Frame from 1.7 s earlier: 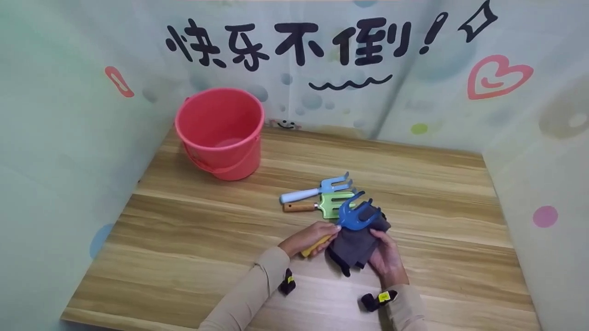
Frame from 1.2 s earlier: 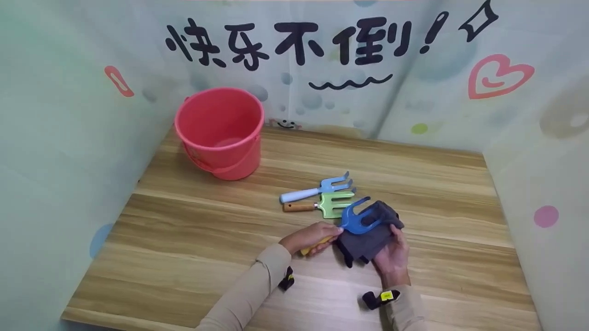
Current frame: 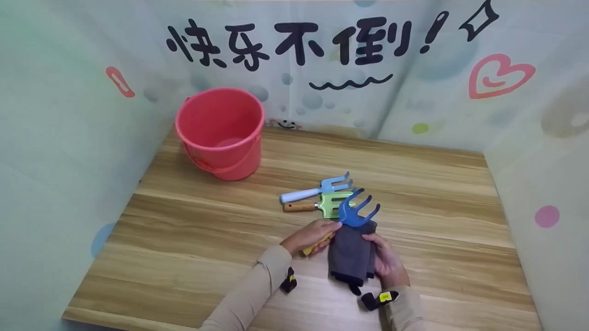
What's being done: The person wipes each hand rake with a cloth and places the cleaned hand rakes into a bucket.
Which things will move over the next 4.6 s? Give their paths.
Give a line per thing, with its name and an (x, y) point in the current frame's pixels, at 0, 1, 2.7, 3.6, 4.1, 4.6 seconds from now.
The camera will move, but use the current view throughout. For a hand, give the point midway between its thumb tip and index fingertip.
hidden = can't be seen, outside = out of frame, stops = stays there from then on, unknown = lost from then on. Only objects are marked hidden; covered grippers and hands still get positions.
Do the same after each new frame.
dark blue hand rake with yellow handle: (343, 221) (346, 227) (344, 231) (346, 234) (347, 236) (344, 229)
dark gray cloth: (352, 253) (368, 237) hidden hidden (375, 240) (378, 233)
left hand: (334, 225) (336, 229) (332, 240) (332, 241) (330, 243) (333, 238)
right hand: (357, 228) (377, 219) unknown

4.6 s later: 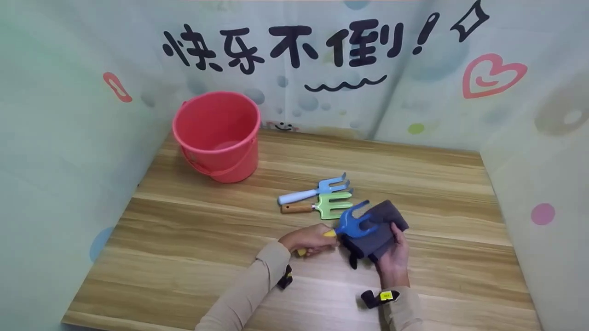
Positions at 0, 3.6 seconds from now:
dark gray cloth: (375, 233) (371, 247)
left hand: (330, 239) (343, 235)

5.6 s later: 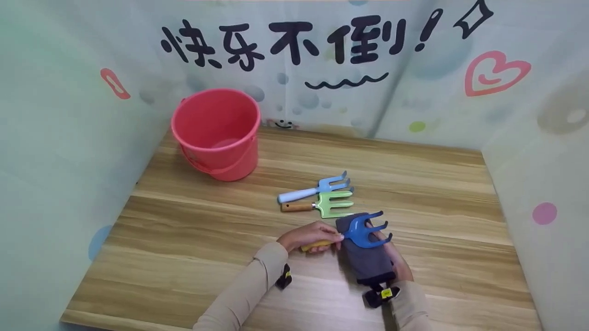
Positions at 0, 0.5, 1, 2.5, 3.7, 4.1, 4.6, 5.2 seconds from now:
dark blue hand rake with yellow handle: (349, 234) (348, 232) (349, 232) (349, 227) (350, 229) (351, 228) (351, 229) (341, 214)
left hand: (338, 237) (340, 234) (341, 234) (340, 231) (342, 231) (343, 232) (343, 231) (337, 217)

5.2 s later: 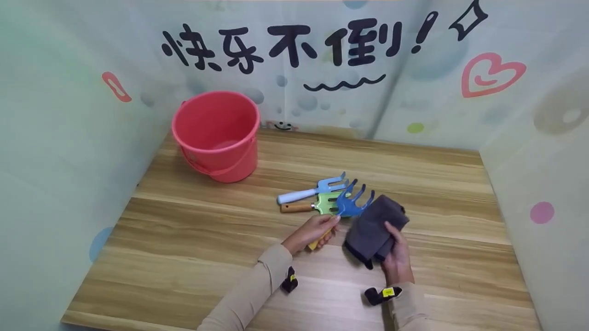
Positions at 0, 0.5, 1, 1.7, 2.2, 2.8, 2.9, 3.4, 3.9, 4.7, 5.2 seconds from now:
dark blue hand rake with yellow handle: (340, 214) (344, 217) (341, 232) (340, 231) (336, 221) (298, 182) (280, 171) (214, 143) (214, 142) (229, 136) (222, 135)
dark gray cloth: (375, 229) (356, 241) (357, 238) (368, 234) (379, 225) (373, 224) stops
left hand: (336, 217) (337, 217) (339, 225) (336, 229) (332, 221) (299, 188) (285, 179) (224, 148) (221, 135) (227, 128) (276, 163)
right hand: (385, 211) (364, 218) (366, 215) (386, 213) (391, 210) (383, 208) stops

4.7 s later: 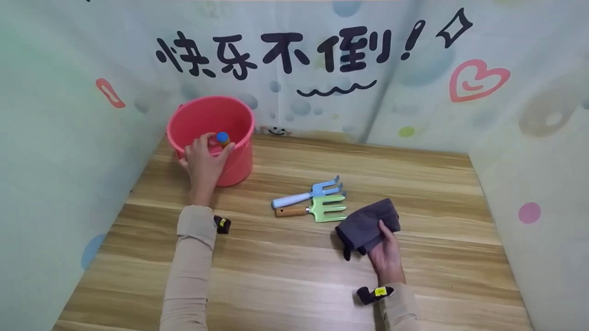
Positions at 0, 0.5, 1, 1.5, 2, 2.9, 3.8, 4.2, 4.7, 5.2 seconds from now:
dark gray cloth: (366, 226) (366, 226) (367, 226) (367, 227) (367, 229) (344, 241) (338, 242) (344, 239) (356, 229) (348, 241)
green hand rake with wooden handle: (312, 209) (312, 209) (313, 212) (312, 216) (316, 214) (325, 214) (323, 215) (322, 218) (322, 216) (322, 210)
left hand: (221, 133) (270, 167) (308, 204) (301, 209) (308, 212) (327, 215) (318, 213) (318, 217) (317, 213) (318, 209)
right hand: (377, 210) (377, 211) (377, 210) (377, 210) (376, 213) (341, 209) (339, 209) (350, 205) (366, 202) (343, 208)

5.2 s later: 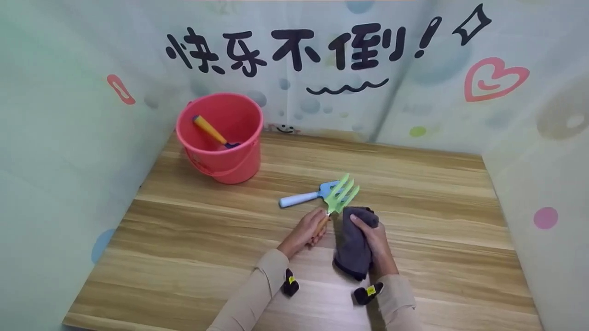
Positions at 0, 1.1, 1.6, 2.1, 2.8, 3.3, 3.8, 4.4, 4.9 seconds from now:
dark gray cloth: (355, 242) (347, 242) (357, 233) (354, 238) (347, 243) (347, 243) (356, 238) (366, 232) (349, 243)
right hand: (351, 208) (350, 208) (368, 202) (360, 205) (343, 211) (350, 210) (365, 204) (379, 203) (345, 210)

